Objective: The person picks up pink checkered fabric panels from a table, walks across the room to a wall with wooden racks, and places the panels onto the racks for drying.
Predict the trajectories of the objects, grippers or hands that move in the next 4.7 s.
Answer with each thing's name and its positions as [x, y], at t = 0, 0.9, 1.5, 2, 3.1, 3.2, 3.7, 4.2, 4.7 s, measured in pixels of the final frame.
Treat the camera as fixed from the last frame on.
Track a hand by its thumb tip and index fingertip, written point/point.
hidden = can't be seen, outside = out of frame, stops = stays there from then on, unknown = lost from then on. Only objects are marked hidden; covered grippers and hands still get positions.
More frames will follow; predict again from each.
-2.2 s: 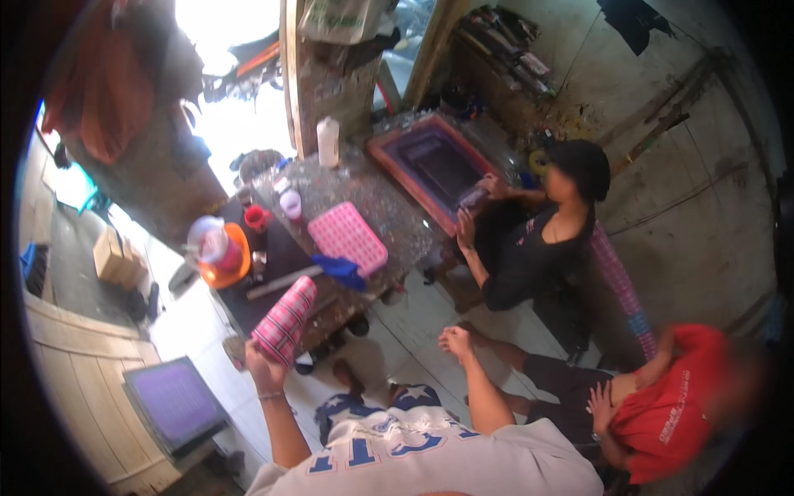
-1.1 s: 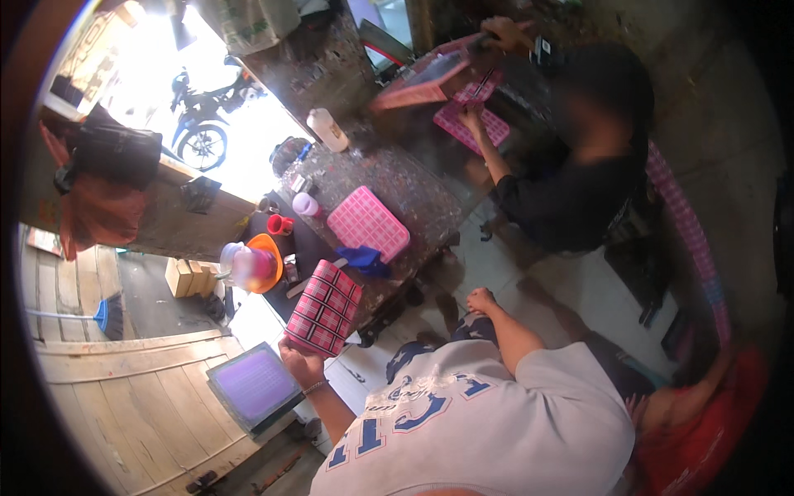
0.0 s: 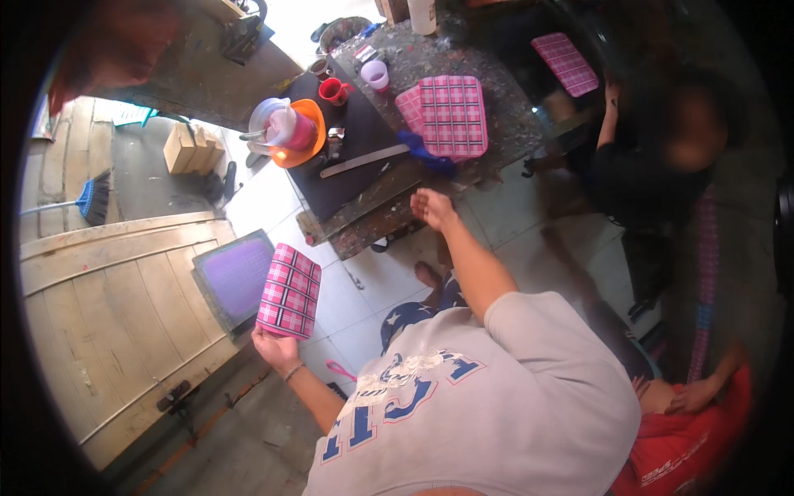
pink checkered fabric panel: [289, 291] [285, 292] [281, 279] [282, 279] [272, 262] [278, 266] [462, 400] [518, 471] [565, 469]
pink checkered fabric panel: [452, 117] [452, 117] [452, 126] [459, 156] [445, 304] [441, 324] [468, 463] outside outside
left hand: [261, 322]/[267, 306] [244, 324]/[252, 305] [238, 310]/[249, 290] [236, 307]/[247, 288] [237, 274]/[245, 262] [243, 278]/[250, 265] [464, 399]/[471, 396] [540, 475]/[536, 474] [581, 459]/[577, 464]
right hand: [422, 190]/[417, 194] [424, 137]/[417, 135] [438, 158]/[437, 161] [462, 189]/[460, 190] [487, 357]/[489, 350] [487, 372]/[490, 364] [471, 474]/[473, 471] outside outside

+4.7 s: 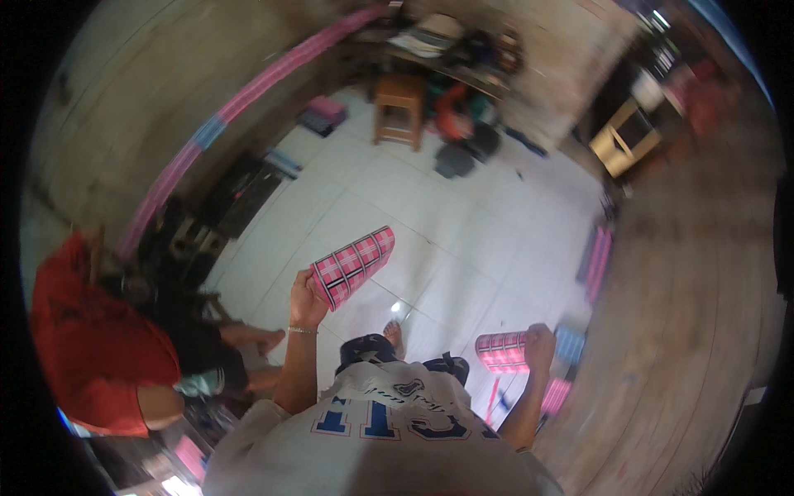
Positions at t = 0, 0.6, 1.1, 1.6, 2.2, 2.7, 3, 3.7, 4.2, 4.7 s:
pink checkered fabric panel: [352, 265] [330, 248] [385, 135] [403, 131] [341, 165] [265, 199] [227, 204] [217, 280] [203, 313] [198, 311]
pink checkered fabric panel: [502, 352] [492, 222] [496, 154] [518, 223] [465, 220] [367, 141] [317, 125] [157, 165] [105, 216] [93, 237]
left hand: [310, 269]/[324, 264] [311, 259]/[318, 246] [378, 115]/[388, 116] [384, 113]/[390, 115] [311, 152]/[319, 149] [238, 199]/[242, 189] [207, 217]/[207, 210] [200, 289]/[196, 283] [190, 319]/[186, 316] [183, 313]/[180, 313]
right hand: [534, 332]/[533, 330] [505, 212]/[505, 211] [514, 166]/[513, 166] [539, 244]/[538, 247] [500, 235]/[499, 236] [404, 143]/[404, 143] [348, 119]/[347, 119] [165, 150]/[166, 151] [107, 198]/[108, 196] [98, 220]/[98, 217]

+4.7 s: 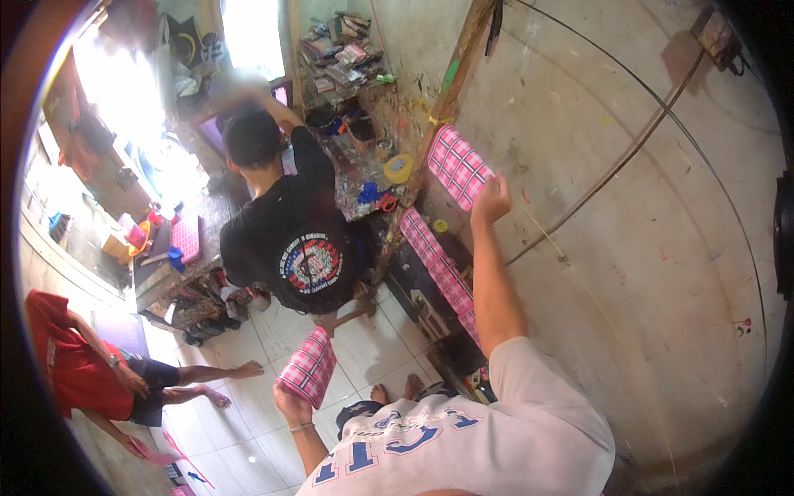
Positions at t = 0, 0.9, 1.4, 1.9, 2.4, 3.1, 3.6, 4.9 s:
pink checkered fabric panel: [309, 367] [401, 304] [406, 304] [496, 211] [505, 217] [502, 214] [501, 212] hidden
pink checkered fabric panel: [460, 166] [506, 160] [506, 160] [506, 160] [506, 160] [506, 160] [506, 160] hidden
left hand: [282, 379]/[291, 363] [357, 296]/[371, 290] [365, 289]/[380, 283] [357, 308]/[379, 302] [367, 309]/[389, 305] [388, 316]/[407, 314] [406, 342]/[419, 342] unknown
right hand: [495, 177]/[502, 173] [468, 271]/[462, 252] [465, 281]/[459, 273] [548, 240]/[546, 233] [547, 230]/[547, 225] [602, 232]/[601, 227] [504, 342]/[505, 333] [367, 447]/[370, 447]

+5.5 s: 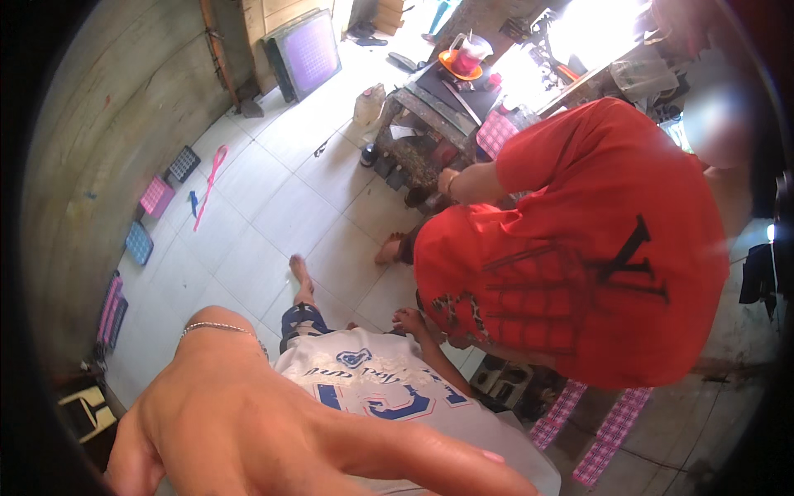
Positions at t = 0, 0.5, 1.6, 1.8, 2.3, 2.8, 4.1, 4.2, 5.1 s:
left hand: outside outside [314, 105]/[306, 109] [358, 85]/[349, 90] [401, 75]/[395, 79] [385, 74]/[379, 78] [436, 131]/[429, 134] [432, 129]/[426, 131] [426, 122]/[421, 126]
right hand: [397, 314]/[396, 314] [369, 270]/[370, 272] [394, 201]/[390, 202] [382, 185]/[379, 185] [370, 169]/[366, 168] [394, 173]/[390, 173] [455, 252]/[452, 250] [449, 251]/[446, 249] [436, 238]/[432, 238]

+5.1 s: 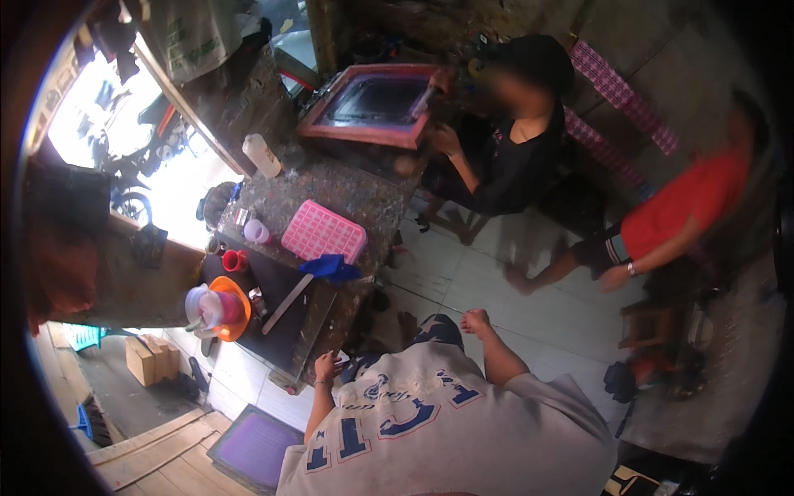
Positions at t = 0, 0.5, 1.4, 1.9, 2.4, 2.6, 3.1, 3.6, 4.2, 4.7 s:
pink checkered fabric panel: [385, 127] [385, 127] [385, 127] [345, 247] [327, 236] [284, 274] [330, 272] [321, 285] [282, 320] [324, 291]
left hand: [332, 351]/[337, 353] [319, 379]/[325, 381] [318, 426]/[325, 426] [354, 453]/[359, 451] [318, 377]/[323, 374] [318, 331]/[332, 321] [248, 340]/[263, 325] [234, 354]/[245, 340] [228, 357]/[240, 344] [231, 372]/[241, 360]
right hand: [464, 314]/[463, 317] [449, 337]/[449, 339] [374, 308]/[373, 311] [357, 279]/[356, 281] [306, 252]/[306, 252] [278, 275]/[267, 273] [322, 271]/[295, 275] [272, 281]/[255, 296] [273, 347]/[269, 347] [284, 339]/[278, 333]

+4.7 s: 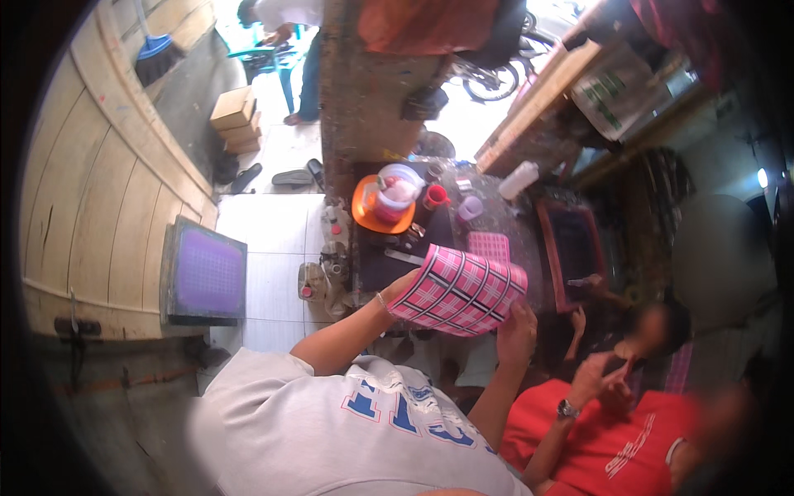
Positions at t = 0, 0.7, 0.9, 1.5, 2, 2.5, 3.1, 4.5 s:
pink checkered fabric panel: [458, 291] [452, 284] [456, 293] [427, 278] [372, 266] [383, 263] [360, 279] [367, 307]
pink checkered fabric panel: [581, 267] [581, 267] [581, 267] [581, 267] [581, 267] [581, 267] [581, 267] [451, 397]
left hand: [433, 262]/[451, 269] [401, 251]/[422, 256] [416, 260]/[433, 267] [398, 252]/[410, 259] [343, 240]/[353, 238] [343, 238]/[354, 240] [299, 263]/[312, 263] [344, 287]/[352, 287]
right hand: [516, 305]/[514, 298] [507, 297]/[501, 290] [512, 305]/[502, 299] [488, 307]/[477, 308] [428, 391]/[422, 394] [441, 365]/[436, 366] [462, 275]/[460, 275] [473, 430]/[471, 433]

